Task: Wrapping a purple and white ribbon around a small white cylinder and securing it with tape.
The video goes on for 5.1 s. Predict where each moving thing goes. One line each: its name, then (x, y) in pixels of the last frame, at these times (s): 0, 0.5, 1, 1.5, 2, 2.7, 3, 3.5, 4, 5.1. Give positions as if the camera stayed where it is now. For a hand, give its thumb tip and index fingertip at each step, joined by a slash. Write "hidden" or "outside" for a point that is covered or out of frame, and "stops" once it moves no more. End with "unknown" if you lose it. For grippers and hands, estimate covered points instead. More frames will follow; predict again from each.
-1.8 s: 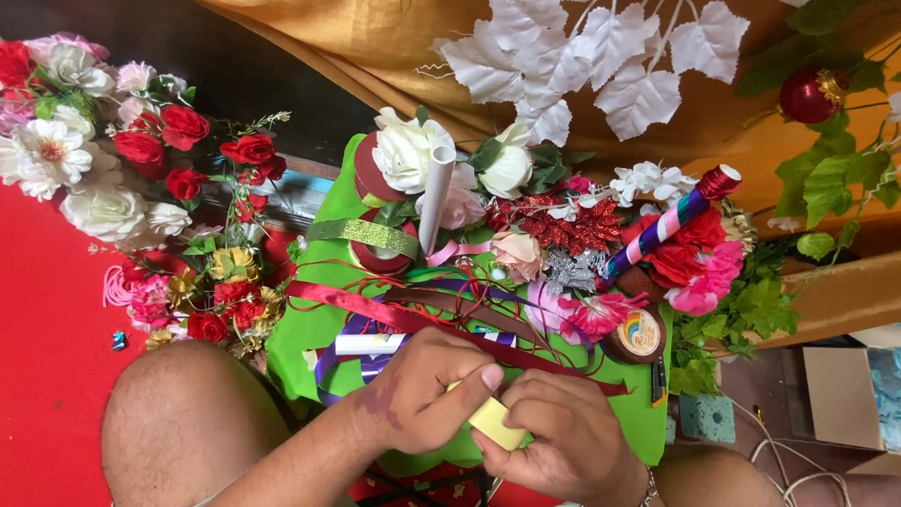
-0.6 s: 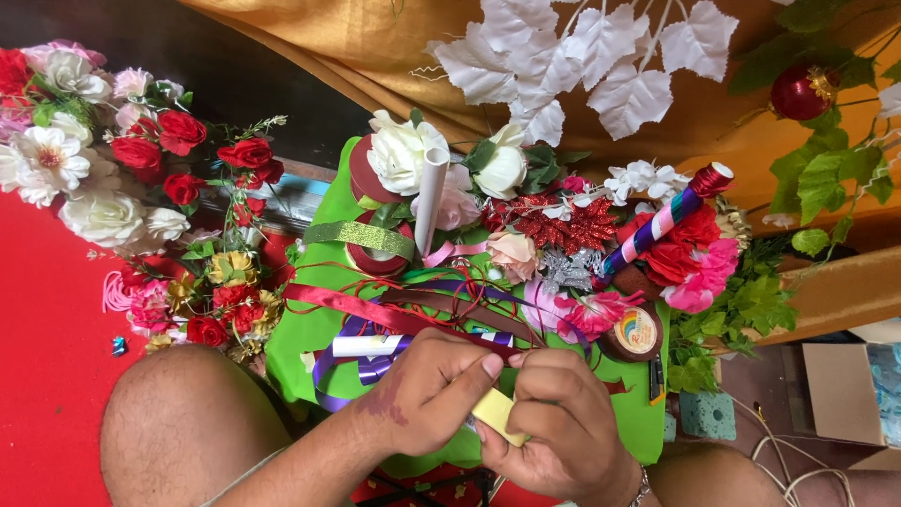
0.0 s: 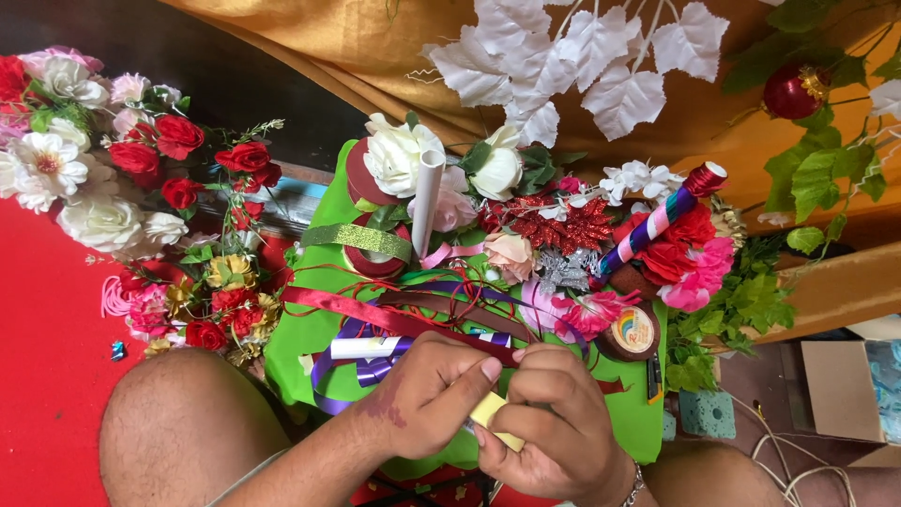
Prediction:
yellow masking tape roll: (493, 415) (494, 419) (493, 419) (494, 421) (494, 420) (505, 393) (498, 331) (488, 328) (487, 327) (504, 332)
left hand: (490, 377)/(459, 411) (491, 378)/(455, 410) (492, 380)/(474, 417) (493, 381)/(461, 415) (493, 380)/(488, 416) (480, 370)/(478, 391) (504, 386)/(498, 365) (520, 385)/(514, 358) (521, 384)/(513, 356) (523, 397)/(515, 373)
right hand: (479, 421)/(498, 419) (479, 425)/(500, 415) (478, 427)/(496, 425) (479, 429)/(499, 421) (478, 430)/(496, 425) (489, 396)/(534, 386) (527, 378)/(540, 341) (530, 357)/(543, 344) (529, 362)/(533, 352) (545, 358)/(556, 352)

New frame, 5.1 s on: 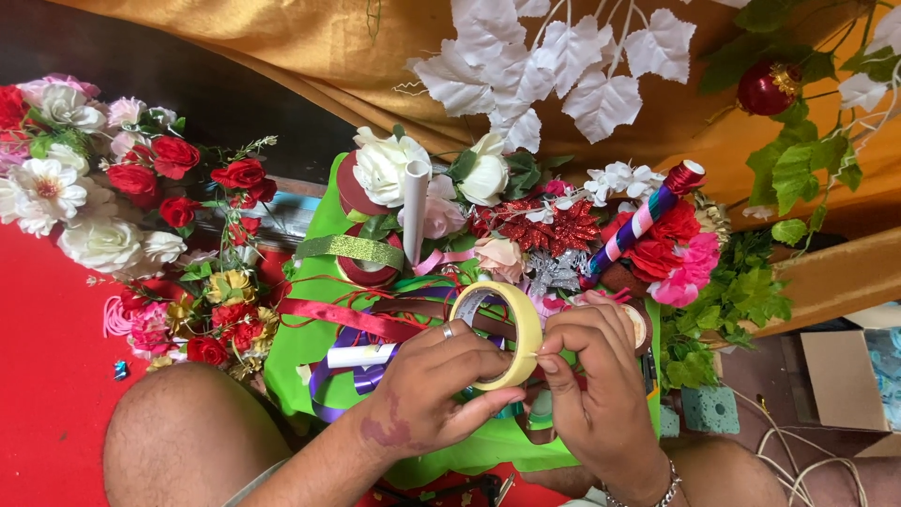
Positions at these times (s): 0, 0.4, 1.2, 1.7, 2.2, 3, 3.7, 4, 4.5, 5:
yellow masking tape roll: (496, 334) (496, 329) (525, 320) (486, 339) (474, 325) (474, 328) (475, 333) stops
left hand: (517, 397)/(507, 373) (510, 396)/(500, 358) (470, 377)/(468, 370) (492, 379)/(494, 366) (490, 361)/(493, 349) (487, 375)/(484, 363) (485, 374)/(488, 364) (483, 369)/(481, 366) (483, 382)/(484, 363) (479, 366)/(484, 350)
right hand: (537, 358)/(547, 351) (543, 367)/(537, 329) (564, 365)/(561, 339) (528, 372)/(524, 342) (505, 360)/(511, 347) (499, 371)/(503, 363) (498, 369)/(504, 363) (495, 366)/(503, 365) (503, 371)/(510, 366) (501, 402)/(512, 394)

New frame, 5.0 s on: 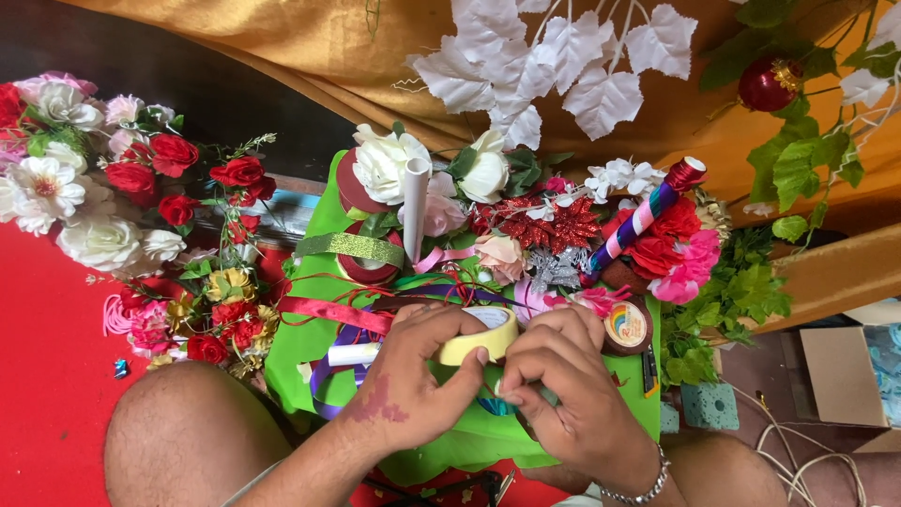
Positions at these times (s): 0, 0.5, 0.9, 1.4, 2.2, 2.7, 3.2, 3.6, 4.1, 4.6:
yellow masking tape roll: (477, 335) (505, 383) (689, 363) (634, 325) (648, 321) stops
red satin ribbon: (377, 323) (377, 323) (377, 323) (377, 323) (377, 323) (377, 323) (477, 352) (487, 343) (443, 352) (491, 421)
left hand: (477, 364)/(483, 348) (493, 419)/(507, 398) (450, 348)/(459, 288) (423, 330)/(433, 288) (366, 275)/(366, 230) (355, 267)/(358, 231) (456, 391)/(452, 395) (462, 399)/(472, 380) (377, 269)/(409, 256) (461, 340)/(479, 344)
right hand: (500, 400)/(511, 392) (546, 417)/(544, 345) (674, 397)/(701, 356) (622, 357)/(637, 340) (501, 375)/(536, 303) (472, 350)/(491, 290) (481, 362)/(477, 303) (505, 369)/(539, 297) (499, 448)/(525, 344) (535, 409)/(567, 328)

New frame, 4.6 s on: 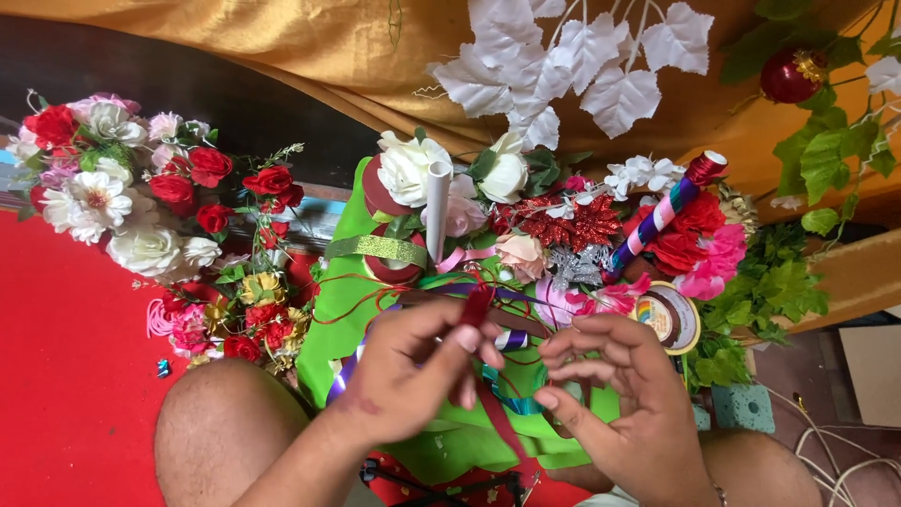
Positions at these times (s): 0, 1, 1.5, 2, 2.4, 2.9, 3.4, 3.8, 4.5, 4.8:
red satin ribbon: (496, 411) (499, 380) (485, 382) (541, 378) (541, 378) (524, 360) (527, 352) stops
small piece of masking tape: hidden (586, 329) (567, 345) hidden hidden hidden (581, 367) (578, 334) (579, 322) (573, 324)
left hand: (471, 336)/(489, 340) (514, 387)/(521, 386) (519, 381)/(521, 379) (528, 383)/(534, 373) (530, 381)/(543, 358) (517, 362)/(521, 357) (519, 359)/(524, 352) (517, 362)/(523, 352) (523, 370)/(534, 353) (519, 364)/(524, 357)
right hand: (547, 405)/(578, 324) (557, 377)/(595, 337) (554, 378)/(576, 347) (555, 368)/(567, 331) (553, 365)/(575, 307) (558, 377)/(589, 317) (543, 367)/(590, 364) (545, 369)/(589, 343) (548, 374)/(592, 325) (544, 377)/(585, 326)

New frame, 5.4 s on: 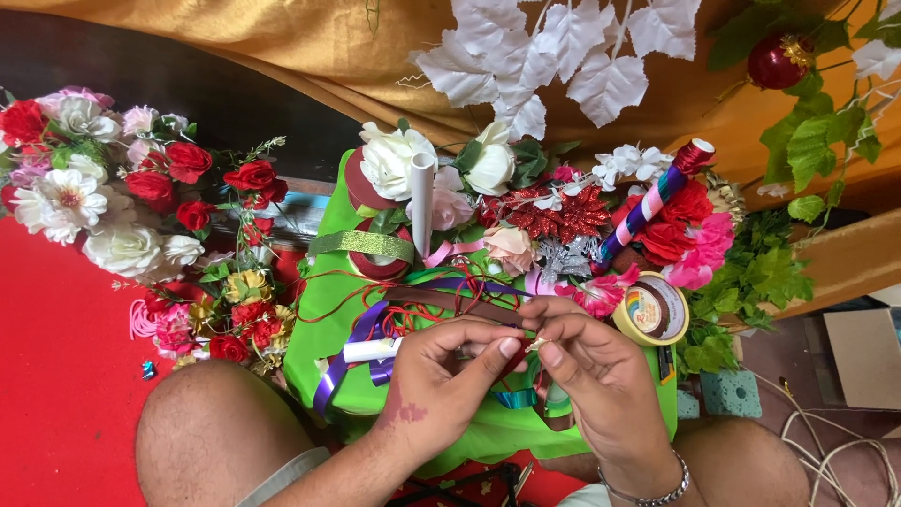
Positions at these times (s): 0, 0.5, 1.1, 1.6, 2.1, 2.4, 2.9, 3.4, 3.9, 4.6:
red satin ribbon: (515, 356) (512, 360) (515, 360) (515, 361) (519, 356) (515, 345) (516, 347) (520, 349) (528, 349) (567, 380)
white tube wrapped with purple ribbon: (387, 348) (387, 348) (387, 348) (387, 348) (387, 348) (387, 348) (387, 348) (387, 348) (387, 348) (450, 342)
small piece of masking tape: (535, 345) (529, 345) (530, 340) (531, 337) (535, 337) (522, 340) (525, 345) (536, 342) (546, 340) (658, 363)
left hand: (510, 351)/(517, 341) (510, 349)/(516, 344) (510, 351)/(517, 346) (510, 355)/(515, 347) (515, 369)/(520, 355) (505, 356)/(509, 343) (503, 358)/(498, 315) (509, 362)/(503, 328) (520, 372)/(510, 337) (454, 328)/(458, 306)
right hand: (542, 353)/(539, 348) (539, 355)/(536, 350) (531, 355)/(532, 340) (533, 352)/(533, 338) (533, 356)/(540, 324) (525, 362)/(529, 343) (528, 360)/(530, 343) (534, 354)/(534, 342) (541, 354)/(540, 344) (642, 368)/(637, 362)

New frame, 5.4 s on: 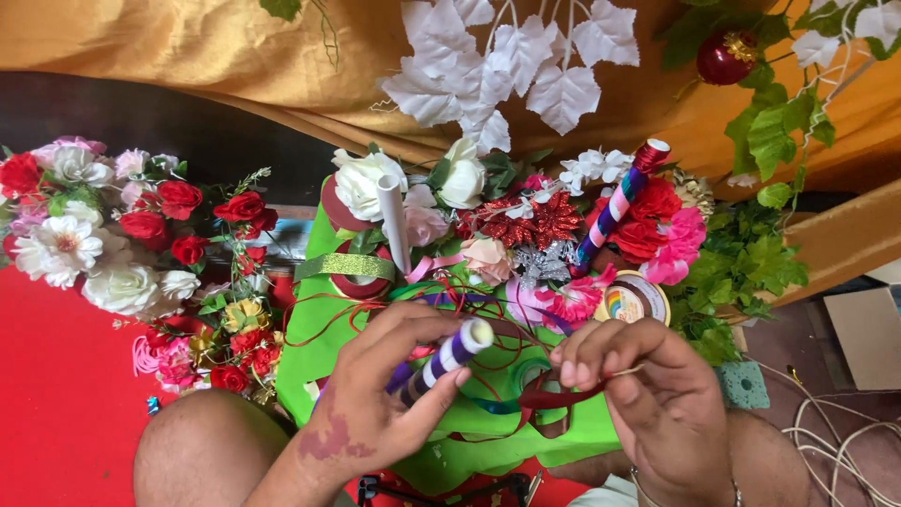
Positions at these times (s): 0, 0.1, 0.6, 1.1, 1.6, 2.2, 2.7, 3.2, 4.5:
red satin ribbon: (546, 397) (530, 399) (524, 401) (513, 404) (524, 417) (526, 417) (526, 412) (508, 393) (515, 404)
small piece of masking tape: (626, 370) (580, 364) (510, 363) (503, 359) (498, 351) (492, 348) (494, 358) (491, 344) (493, 356)
left hand: (458, 377)/(462, 332) (460, 374)/(476, 316) (482, 384)/(489, 335) (479, 378)/(479, 354) (475, 371)/(482, 349) (474, 371)/(480, 353) (474, 377)/(483, 361) (476, 365)/(477, 343) (486, 373)/(477, 347)
right hand: (613, 379)/(611, 374) (568, 378)/(576, 366) (511, 374)/(511, 360) (507, 373)/(507, 360) (501, 384)/(510, 363) (507, 384)/(514, 346) (517, 379)/(518, 349) (507, 380)/(507, 369) (509, 376)/(499, 360)

